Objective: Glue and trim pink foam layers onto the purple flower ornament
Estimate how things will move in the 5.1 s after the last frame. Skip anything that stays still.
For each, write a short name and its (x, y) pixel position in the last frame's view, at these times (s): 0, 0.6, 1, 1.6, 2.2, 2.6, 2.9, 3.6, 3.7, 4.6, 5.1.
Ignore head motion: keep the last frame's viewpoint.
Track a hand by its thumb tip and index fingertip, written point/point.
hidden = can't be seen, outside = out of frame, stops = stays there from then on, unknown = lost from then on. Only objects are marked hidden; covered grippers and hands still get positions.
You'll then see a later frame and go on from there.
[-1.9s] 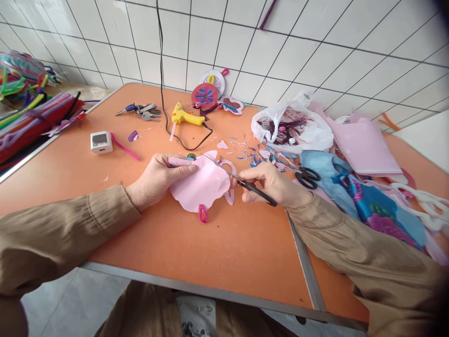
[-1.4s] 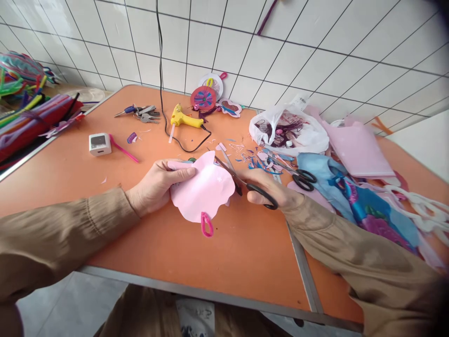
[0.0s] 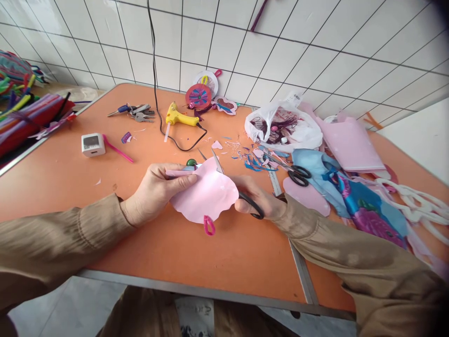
pink foam ornament with green bell and purple tassel: (204, 193) (205, 193) (205, 193) (206, 193) (205, 194) (207, 207) (206, 211) (192, 195) (195, 194) (202, 208) (205, 206)
large black-handled scissors: (236, 190) (235, 191) (234, 189) (234, 189) (240, 167) (236, 167) (222, 158) (196, 235) (201, 249) (228, 174) (248, 165)
left hand: (201, 177)/(198, 183) (202, 178)/(198, 186) (202, 177)/(199, 184) (200, 176)/(195, 184) (203, 185)/(204, 182) (206, 205)/(216, 207) (206, 212)/(212, 216) (209, 185)/(205, 188) (206, 184)/(204, 181) (214, 199)/(210, 197) (204, 192)/(200, 191)
right hand: (237, 208)/(210, 196) (235, 212)/(213, 194) (233, 210)/(214, 194) (233, 209)/(212, 196) (246, 183)/(225, 180) (225, 176)/(215, 174) (208, 180)/(205, 167) (197, 211)/(188, 214) (199, 227)/(194, 230) (216, 195)/(210, 179) (253, 187)/(226, 176)

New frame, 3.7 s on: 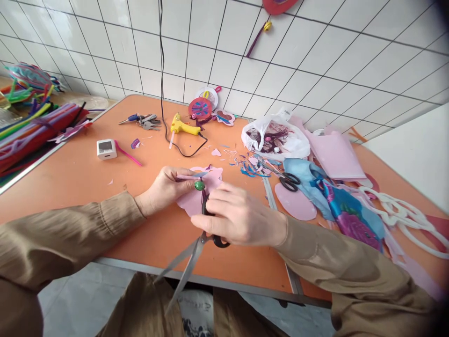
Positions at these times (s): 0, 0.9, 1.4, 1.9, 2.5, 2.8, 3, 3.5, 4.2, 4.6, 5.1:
pink foam ornament with green bell and purple tassel: (198, 193) (204, 205) (206, 203) (201, 200) (199, 196) (197, 196) stops
large black-handled scissors: (202, 239) (226, 177) (242, 169) (237, 193) (231, 194) (229, 195) stops
left hand: (208, 185)/(206, 183) (214, 197)/(210, 196) (206, 191)/(202, 191) (201, 181)/(193, 184) (204, 190)/(193, 187) (202, 192)/(196, 185) (202, 191)/(195, 186) (201, 187)/(188, 187) (201, 186)/(189, 187) (204, 190)/(196, 189) (204, 189)/(196, 188)
right hand: (201, 220)/(197, 223) (216, 194)/(211, 180) (246, 187)/(224, 179) (240, 210)/(222, 209) (232, 215)/(219, 208) (229, 216)/(218, 207) (228, 215)/(222, 209) (225, 214)/(216, 205) (230, 213)/(218, 208) (233, 216)/(223, 210) (233, 217)/(220, 209)

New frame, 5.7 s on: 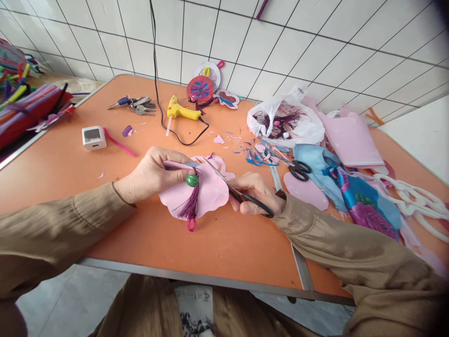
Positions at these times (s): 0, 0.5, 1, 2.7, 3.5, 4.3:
pink foam ornament with green bell and purple tassel: (194, 190) (194, 189) (195, 190) (201, 194) (204, 196) (205, 197)
large black-handled scissors: (232, 189) (231, 188) (232, 187) (237, 188) stops
right hand: (241, 214)/(227, 204) (237, 214)/(222, 201) (236, 212)/(222, 198) (240, 211)/(220, 200) (248, 208)/(233, 206) (240, 209)/(229, 204)

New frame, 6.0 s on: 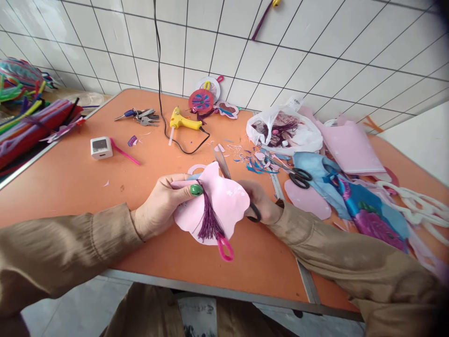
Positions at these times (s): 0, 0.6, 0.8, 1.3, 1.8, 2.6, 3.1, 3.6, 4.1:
pink foam ornament with green bell and purple tassel: (211, 204) (209, 211) (209, 209) (206, 208) (209, 197) (210, 193) (208, 189) (209, 195) (206, 193)
large black-handled scissors: hidden (235, 175) (240, 176) (236, 172) (248, 169) (247, 168) (246, 168) (247, 169) (246, 182)
left hand: (206, 187)/(198, 193) (216, 208)/(212, 196) (215, 204)/(216, 190) (217, 198)/(211, 200) (219, 198)/(213, 197) (211, 185)/(214, 186) (215, 194)/(203, 204) (213, 189)/(209, 189) (208, 185)/(206, 184)

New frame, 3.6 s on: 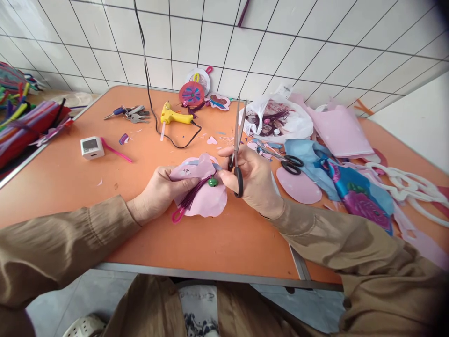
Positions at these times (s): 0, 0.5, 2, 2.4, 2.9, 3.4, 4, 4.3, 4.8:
pink foam ornament with green bell and purple tassel: (201, 187) (198, 185) (193, 181) stops
large black-handled scissors: (236, 158) (234, 171) (228, 179) stops
left hand: (204, 181)/(201, 182) (199, 177)/(198, 176) (197, 172)/(198, 172) (197, 171)/(198, 171) (196, 170)/(199, 168) (195, 170)/(199, 166) (195, 169)/(196, 166) (194, 170)/(197, 166) (198, 173)/(199, 169)
right hand: (219, 173)/(220, 157) (249, 181)/(224, 187) (236, 196)/(229, 198) (238, 198)/(220, 195) (236, 197)/(219, 194) (234, 197)/(216, 189) (231, 196)/(217, 187) (233, 196)/(217, 189) (242, 195)/(217, 193)

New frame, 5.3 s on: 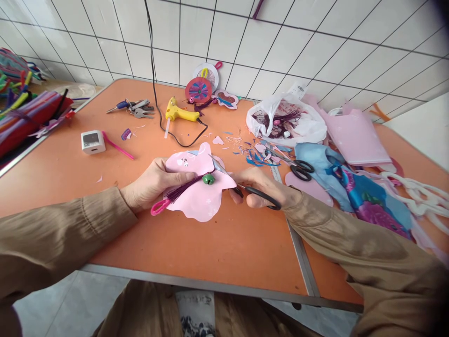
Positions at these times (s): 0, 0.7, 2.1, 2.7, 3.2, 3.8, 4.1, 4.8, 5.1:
pink foam ornament with green bell and purple tassel: (198, 183) (198, 185) (201, 185) (202, 185) (204, 186) (200, 192) (200, 198) (197, 195) (196, 194)
large black-handled scissors: (239, 184) (237, 185) (238, 186) (237, 187) (238, 188) (241, 193) (241, 201) stops
left hand: (203, 175)/(203, 172) (201, 176)/(201, 174) (202, 175)/(205, 171) (203, 177)/(208, 170) (204, 178)/(208, 171) (199, 184)/(202, 184) (200, 186)/(201, 188) (198, 185)/(198, 186) (199, 184)/(200, 182)
right hand: (254, 207)/(225, 200) (248, 209)/(231, 202) (247, 204)/(224, 197) (246, 206)/(227, 199) (247, 208)/(226, 199) (261, 219)/(236, 209) (253, 231)/(233, 212) (251, 229)/(223, 208) (249, 229)/(229, 210)

